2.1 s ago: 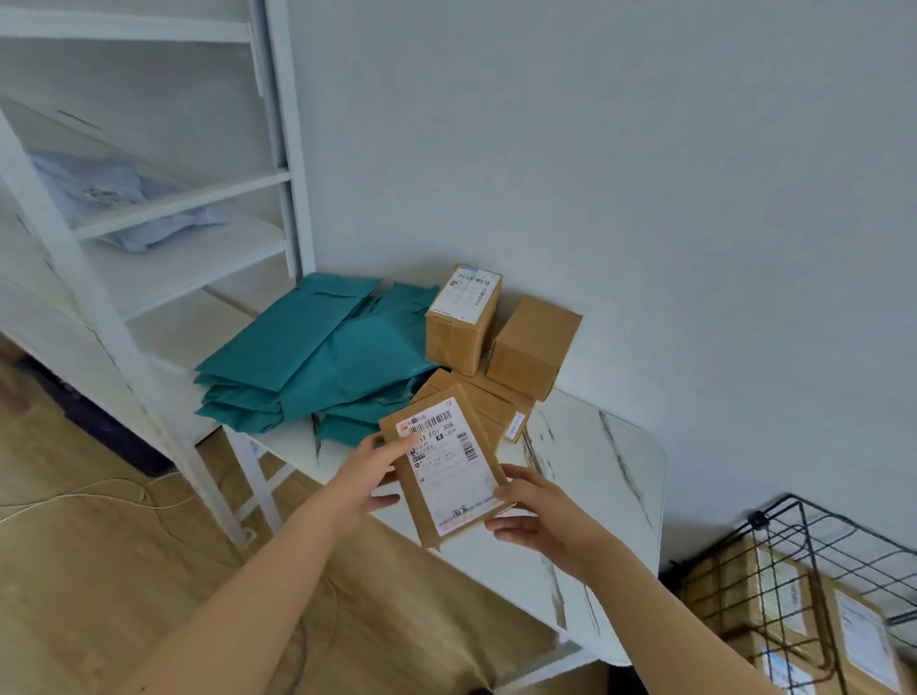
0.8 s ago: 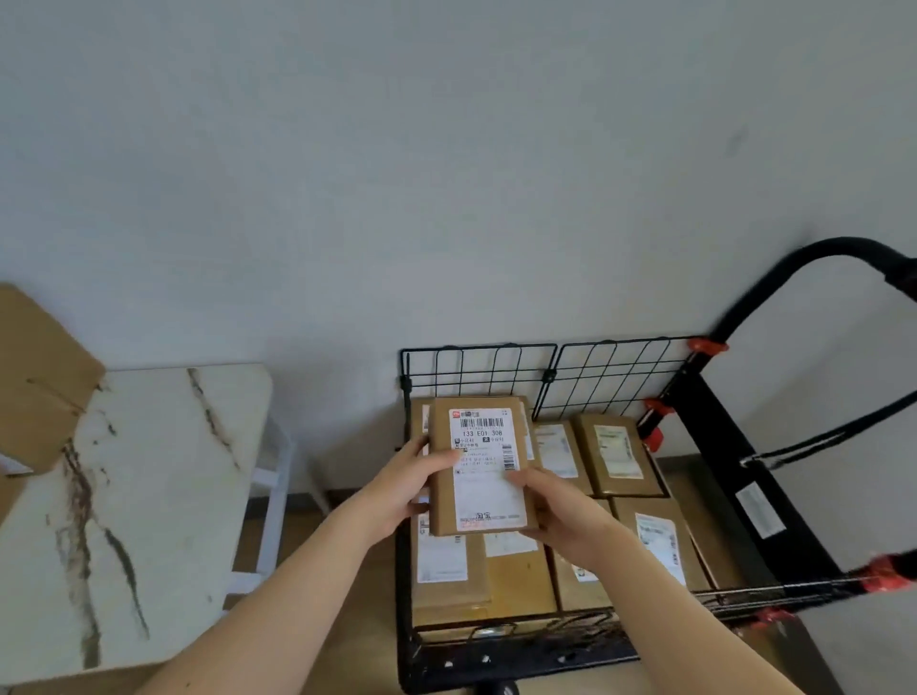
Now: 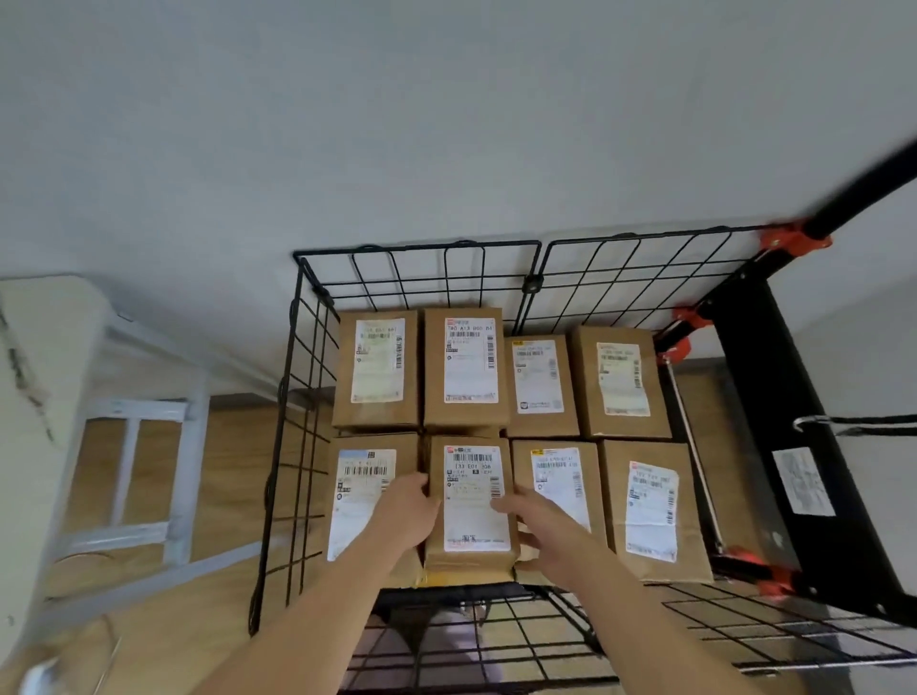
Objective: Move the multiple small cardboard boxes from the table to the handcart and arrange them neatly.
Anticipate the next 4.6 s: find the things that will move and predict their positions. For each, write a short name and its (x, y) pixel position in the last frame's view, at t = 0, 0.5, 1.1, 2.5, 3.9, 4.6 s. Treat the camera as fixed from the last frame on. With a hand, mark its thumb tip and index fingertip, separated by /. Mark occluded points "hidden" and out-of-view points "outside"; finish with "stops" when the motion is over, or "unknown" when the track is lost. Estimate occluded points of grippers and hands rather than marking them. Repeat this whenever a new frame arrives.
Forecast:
left hand: (435, 491)/(438, 490) (435, 484)/(435, 444) (351, 460)/(366, 421) outside outside outside
right hand: (491, 509)/(486, 491) (479, 509)/(496, 473) (466, 459)/(456, 432) outside outside outside

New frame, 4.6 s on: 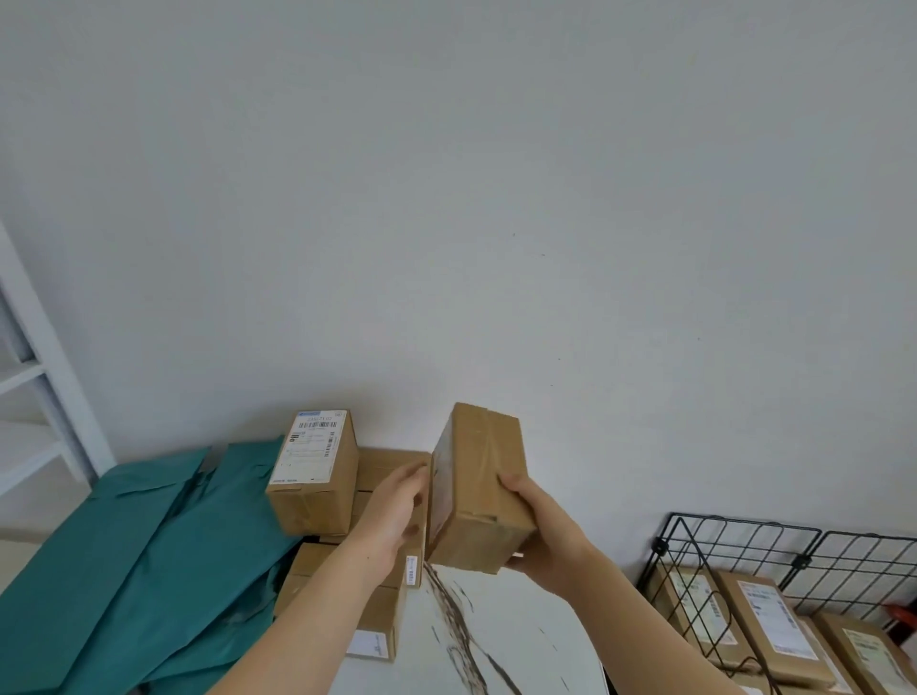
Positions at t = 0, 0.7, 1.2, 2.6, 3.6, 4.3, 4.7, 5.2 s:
small cardboard box with blue-marked label: (477, 487) (493, 547) (620, 616) outside (816, 635) (826, 628) stops
left hand: (421, 465)/(433, 466) (473, 534)/(479, 536) (585, 590)/(590, 587) outside (851, 630)/(808, 608) (843, 599)/(825, 583) (865, 604)/(837, 573) outside/(755, 657)
right hand: (493, 478)/(479, 484) (524, 535)/(514, 551) (649, 648)/(648, 625) outside (872, 656)/(847, 640) (899, 637)/(874, 623) (885, 611)/(859, 596) (817, 694)/(808, 683)

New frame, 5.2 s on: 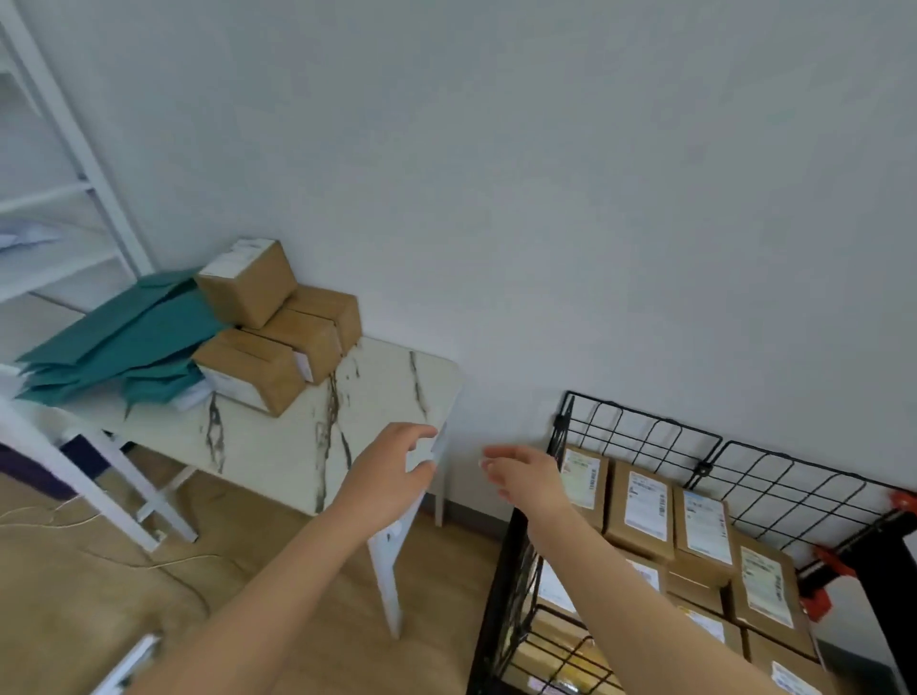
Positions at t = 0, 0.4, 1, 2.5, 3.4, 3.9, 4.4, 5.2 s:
small cardboard box with red-marked label: (249, 370) (249, 370) (249, 370) (251, 376) (430, 407) (668, 514) (782, 510) (841, 511)
left hand: (433, 453)/(439, 422) (273, 453)/(278, 419) (195, 375)/(195, 352) (202, 345)/(207, 320) (408, 382)/(413, 381) (652, 490)/(646, 480) (761, 504)/(743, 474) (822, 518)/(798, 491)
right hand: (491, 466)/(481, 453) (349, 447)/(332, 437) (272, 361)/(265, 352) (245, 372)/(274, 351) (444, 433)/(452, 426) (710, 566)/(702, 557) (809, 565)/(806, 536) (866, 556)/(856, 533)

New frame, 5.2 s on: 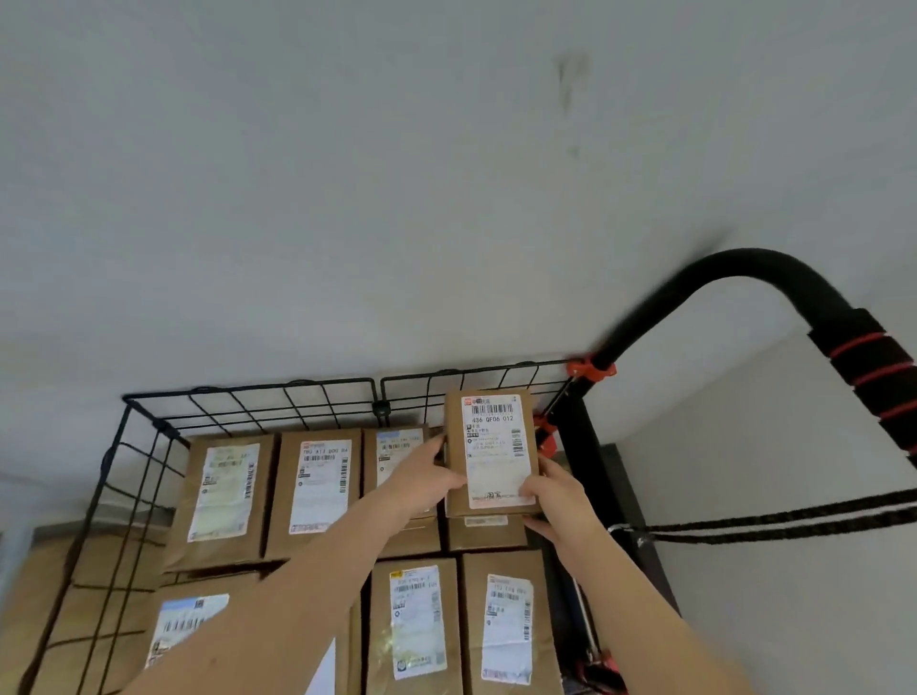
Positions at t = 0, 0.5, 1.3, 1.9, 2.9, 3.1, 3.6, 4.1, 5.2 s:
small cardboard box with red-marked label: (491, 451) (466, 466) (474, 464) stops
left hand: (468, 475)/(456, 430) (456, 486)/(452, 471) (390, 488)/(392, 465) outside unknown
right hand: (521, 493)/(521, 452) (497, 494)/(490, 462) (491, 485)/(494, 452) (145, 684)/(135, 635) unknown

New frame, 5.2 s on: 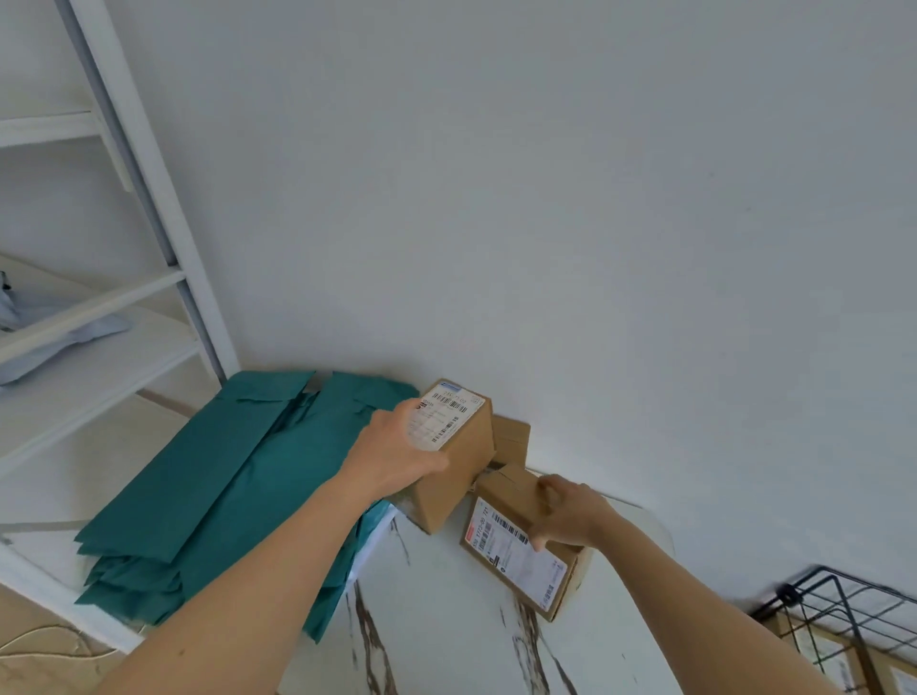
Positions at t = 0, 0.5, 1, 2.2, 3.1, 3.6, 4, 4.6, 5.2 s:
small cardboard box with red-marked label: (526, 540) (611, 572) (631, 611) outside outside outside outside stops
taller cardboard box with blue-marked label: (443, 451) (467, 527) (453, 520) hidden hidden hidden hidden (465, 539) (465, 539)
left hand: (447, 460)/(431, 402) (470, 565)/(480, 472) (543, 545)/(545, 491) outside outside outside outside outside outside
right hand: (532, 546)/(537, 485) (615, 576)/(633, 529) (649, 621)/(680, 588) outside outside outside outside outside outside

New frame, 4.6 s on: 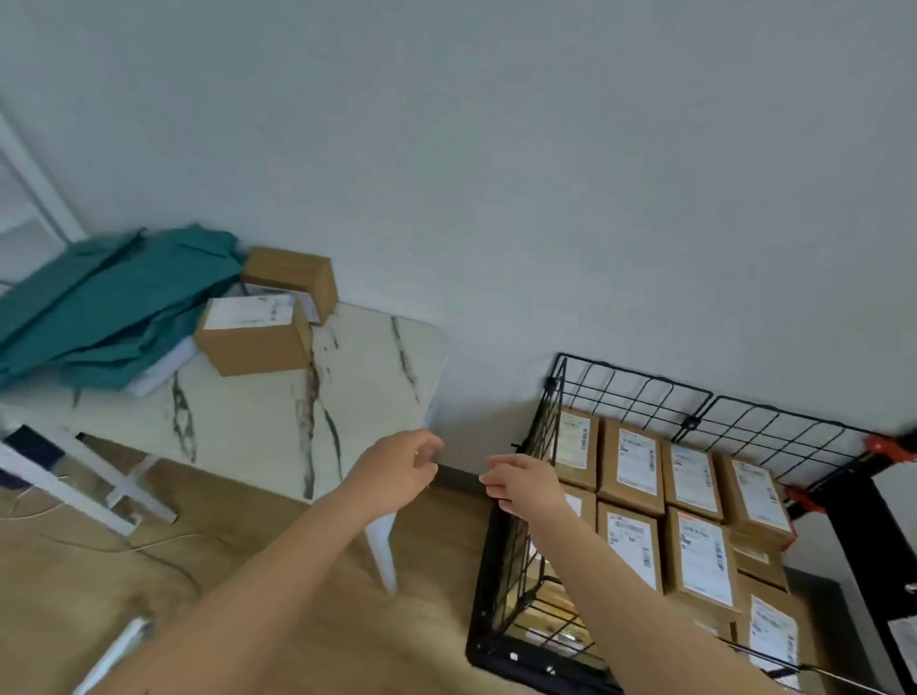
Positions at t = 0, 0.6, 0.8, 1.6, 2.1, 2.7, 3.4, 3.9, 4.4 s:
small cardboard box with red-marked label: (291, 281) (291, 281) (291, 281) (288, 279) (297, 279) (333, 296) (406, 374) (633, 459) (782, 536)
left hand: (434, 456)/(445, 436) (230, 383)/(235, 341) (200, 334)/(206, 296) (236, 264)/(241, 247) (244, 259)/(252, 240) (244, 275)/(250, 241) (382, 348)/(382, 339) (642, 438)/(634, 423) (808, 510)/(783, 494)
right hand: (491, 475)/(484, 464) (330, 394)/(312, 386) (300, 342)/(288, 336) (297, 286)/(302, 255) (293, 289)/(319, 259) (318, 307)/(364, 272) (392, 399)/(427, 395) (648, 461)/(675, 453) (810, 527)/(810, 520)

